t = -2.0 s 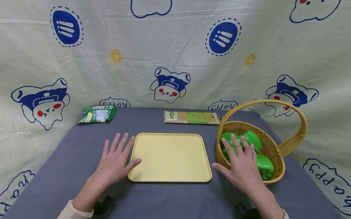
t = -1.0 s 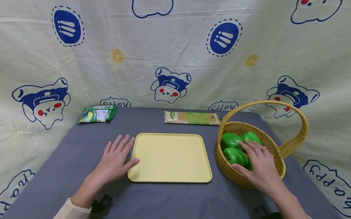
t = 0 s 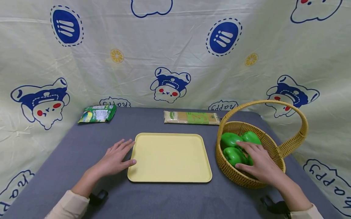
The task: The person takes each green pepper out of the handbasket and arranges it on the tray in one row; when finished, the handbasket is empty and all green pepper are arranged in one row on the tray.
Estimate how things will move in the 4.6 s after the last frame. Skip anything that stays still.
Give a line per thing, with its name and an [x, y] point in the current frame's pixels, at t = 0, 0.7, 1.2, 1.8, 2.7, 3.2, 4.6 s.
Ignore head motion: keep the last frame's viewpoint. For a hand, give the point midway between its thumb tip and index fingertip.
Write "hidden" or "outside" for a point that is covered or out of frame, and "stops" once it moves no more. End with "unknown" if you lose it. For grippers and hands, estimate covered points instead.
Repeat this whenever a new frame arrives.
green bell pepper: [234, 157] [234, 157] [234, 157] [233, 157] [235, 153] [232, 149] [191, 149]
right hand: [240, 152] [236, 154] [235, 154] [234, 155] [238, 150] [236, 146] [198, 148]

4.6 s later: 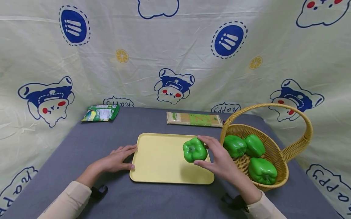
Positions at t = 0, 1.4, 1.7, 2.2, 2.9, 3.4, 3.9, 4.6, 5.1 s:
green bell pepper: [195, 150] [162, 154] [156, 155] [150, 153] [144, 153] stops
right hand: [202, 149] [168, 152] [163, 153] [158, 151] [153, 149] [151, 149] [156, 149] [173, 149] [189, 148]

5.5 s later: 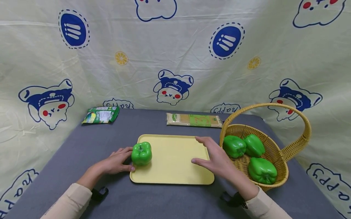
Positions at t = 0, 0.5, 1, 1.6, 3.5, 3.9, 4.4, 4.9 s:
green bell pepper: [262, 171] [262, 171] [262, 171] [262, 171] [262, 171] [260, 171] [256, 169] [248, 167]
right hand: [199, 148] [214, 148] [230, 149] [245, 152] [258, 167] [257, 167] [257, 167] [253, 165]

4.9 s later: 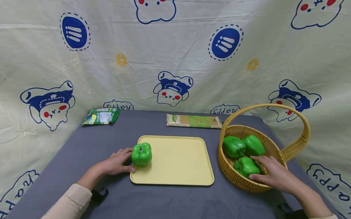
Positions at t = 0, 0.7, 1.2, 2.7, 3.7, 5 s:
green bell pepper: [247, 167] [245, 167] [246, 164] [224, 149] [195, 147] [171, 153]
right hand: [253, 165] [245, 165] [247, 161] [230, 147] [202, 145] [178, 149]

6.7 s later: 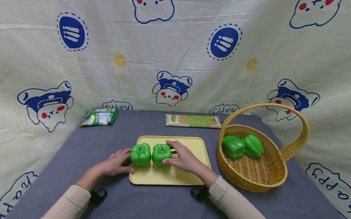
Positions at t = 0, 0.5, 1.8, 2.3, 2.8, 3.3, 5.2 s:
right hand: [171, 150] [176, 147] [213, 139] [227, 136] [239, 132] [242, 130] [236, 141]

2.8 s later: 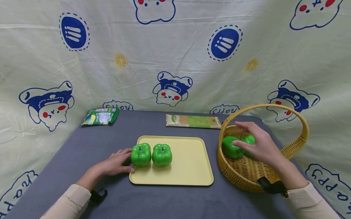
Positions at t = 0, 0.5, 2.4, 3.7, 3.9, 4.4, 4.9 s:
right hand: [239, 132] [242, 130] [236, 142] [238, 147] [238, 147] [237, 148] [236, 146]

